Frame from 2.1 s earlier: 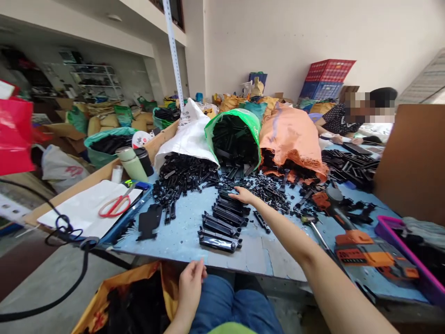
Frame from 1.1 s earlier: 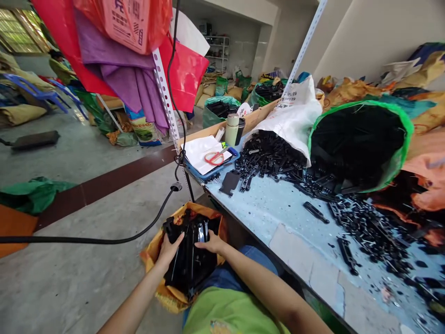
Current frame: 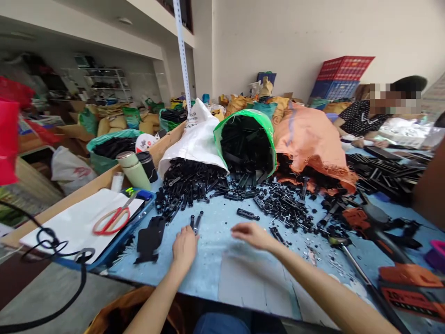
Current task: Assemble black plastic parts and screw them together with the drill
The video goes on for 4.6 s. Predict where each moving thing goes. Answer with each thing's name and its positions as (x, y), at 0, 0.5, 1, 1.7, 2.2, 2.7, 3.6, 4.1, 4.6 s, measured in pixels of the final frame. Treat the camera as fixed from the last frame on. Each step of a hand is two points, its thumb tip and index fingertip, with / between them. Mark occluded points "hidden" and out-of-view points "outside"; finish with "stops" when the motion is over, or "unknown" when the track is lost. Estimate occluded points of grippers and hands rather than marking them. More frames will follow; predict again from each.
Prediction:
black ball-end arm: (192, 224) (204, 241) (231, 263) (245, 272) (258, 276) (263, 266) (270, 296) outside outside
flat black slotted bar: hidden (257, 177) (267, 275) (269, 278) (272, 279) (281, 281) (313, 319) outside outside
left hand: (194, 234)/(190, 230) (206, 243)/(208, 240) (236, 268)/(239, 257) (252, 274)/(254, 258) (262, 278)/(263, 259) (264, 276)/(260, 258) (258, 299)/(267, 284) outside outside
right hand: (232, 234)/(229, 232) (253, 181)/(257, 180) (271, 281)/(263, 263) (270, 279)/(259, 254) (275, 283)/(265, 255) (276, 265)/(267, 246) outside/(295, 298) outside outside

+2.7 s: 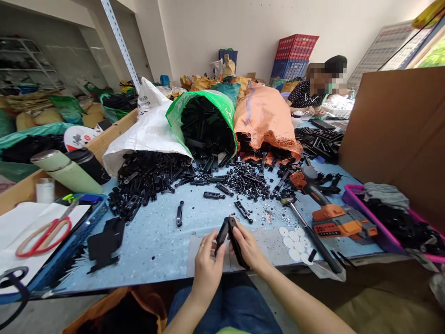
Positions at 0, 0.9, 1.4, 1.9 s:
black ball-end arm: (221, 236) (227, 258) (247, 287) (286, 276)
flat black slotted bar: (237, 243) (259, 264) (277, 290) (327, 272)
left hand: (221, 243)/(219, 230) (217, 263)/(224, 249) (250, 298)/(245, 304) (274, 297)/(270, 279)
right hand: (232, 231)/(227, 218) (257, 286)/(248, 253) (284, 313)/(274, 275) (327, 285)/(321, 262)

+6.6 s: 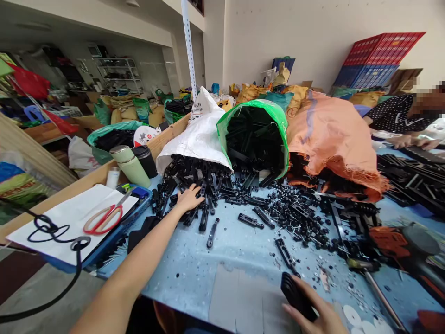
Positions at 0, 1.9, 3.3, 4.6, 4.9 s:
flat black slotted bar: (299, 297) (304, 315) (286, 327) (290, 318) (273, 315)
black ball-end arm: hidden (183, 231) (260, 309) (274, 309) (256, 284)
left hand: (204, 196)/(201, 187) (191, 235)/(189, 225) (266, 306)/(266, 286) (275, 304)/(283, 281) (256, 289)/(260, 265)

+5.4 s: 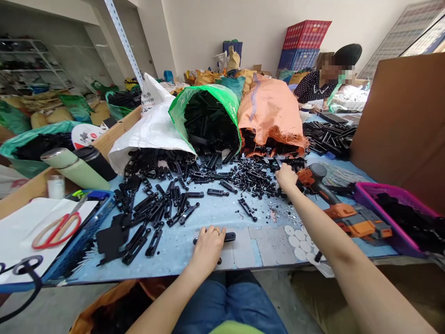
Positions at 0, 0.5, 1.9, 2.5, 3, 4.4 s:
flat black slotted bar: (218, 238) (215, 244) (226, 238) (228, 240) (233, 239) (218, 213)
black forked channel piece: (280, 173) (249, 253) (259, 248) (259, 248) (250, 248) (226, 216)
left hand: (222, 240)/(229, 229) (243, 266)/(236, 238) (214, 216)/(212, 212) (210, 242)/(214, 234) (236, 254)/(233, 236) (230, 218)/(221, 210)
right hand: (276, 172)/(281, 169) (247, 258)/(250, 251) (272, 197)/(271, 194) (252, 233)/(250, 232) (248, 243)/(241, 237) (220, 177)/(216, 173)

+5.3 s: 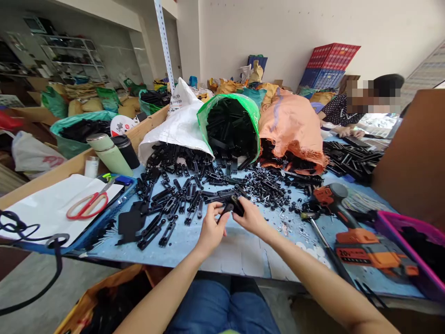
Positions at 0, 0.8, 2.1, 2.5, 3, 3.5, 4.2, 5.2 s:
flat black slotted bar: (236, 206) (251, 234) (233, 242) (232, 244) (251, 244) (251, 244) (244, 241) (246, 241)
black ball-end arm: (224, 211) (239, 230) hidden hidden (240, 259) stops
black forked channel piece: hidden hidden (270, 258) (271, 255) (278, 257) stops
left hand: (226, 212)/(224, 207) (236, 229)/(240, 217) (252, 257)/(251, 240) (254, 263)/(249, 244) (265, 199)/(267, 199) (227, 230)/(227, 226) (226, 236)/(230, 231) (232, 246)/(238, 237)
right hand: (235, 211)/(234, 201) (247, 240)/(244, 219) (261, 266)/(266, 260) (260, 258)/(265, 253) (276, 249)/(276, 246) (283, 216)/(281, 212) (266, 243)/(265, 240) (267, 251)/(261, 241)

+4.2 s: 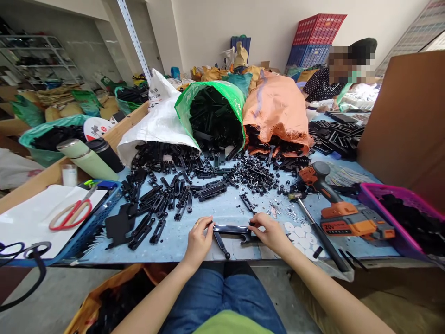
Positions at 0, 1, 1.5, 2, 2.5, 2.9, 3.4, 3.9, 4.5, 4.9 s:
flat black slotted bar: (230, 228) (234, 228) (231, 231) (232, 234) (235, 234) (240, 268) (211, 200) stops
black ball-end arm: (221, 245) (224, 247) (227, 249) (229, 251) (231, 253) hidden hidden hidden hidden hidden
black forked channel piece: (259, 238) (259, 238) (259, 237) (258, 238) (259, 240) (259, 270) (217, 203) (210, 202) stops
flat black slotted bar: hidden hidden hidden hidden hidden hidden (230, 152) (226, 159) (218, 228) (224, 230)
black ball-end arm: hidden hidden hidden hidden hidden hidden hidden (175, 180) (190, 214) (213, 225)
left hand: (213, 226)/(216, 220) (220, 234)/(226, 225) (249, 247)/(245, 229) (251, 245)/(243, 230) (243, 248)/(237, 235) (220, 269)/(238, 261) (218, 208)/(218, 198) (177, 181)/(173, 181) (188, 215)/(192, 212) (216, 224)/(213, 225)
right hand: (252, 227)/(252, 225) (253, 234)/(248, 225) (255, 245)/(249, 227) (256, 242)/(250, 224) (258, 246)/(264, 236) (253, 240)/(236, 224) (233, 158)/(230, 155) (229, 171)/(223, 166) (221, 236)/(219, 220) unknown

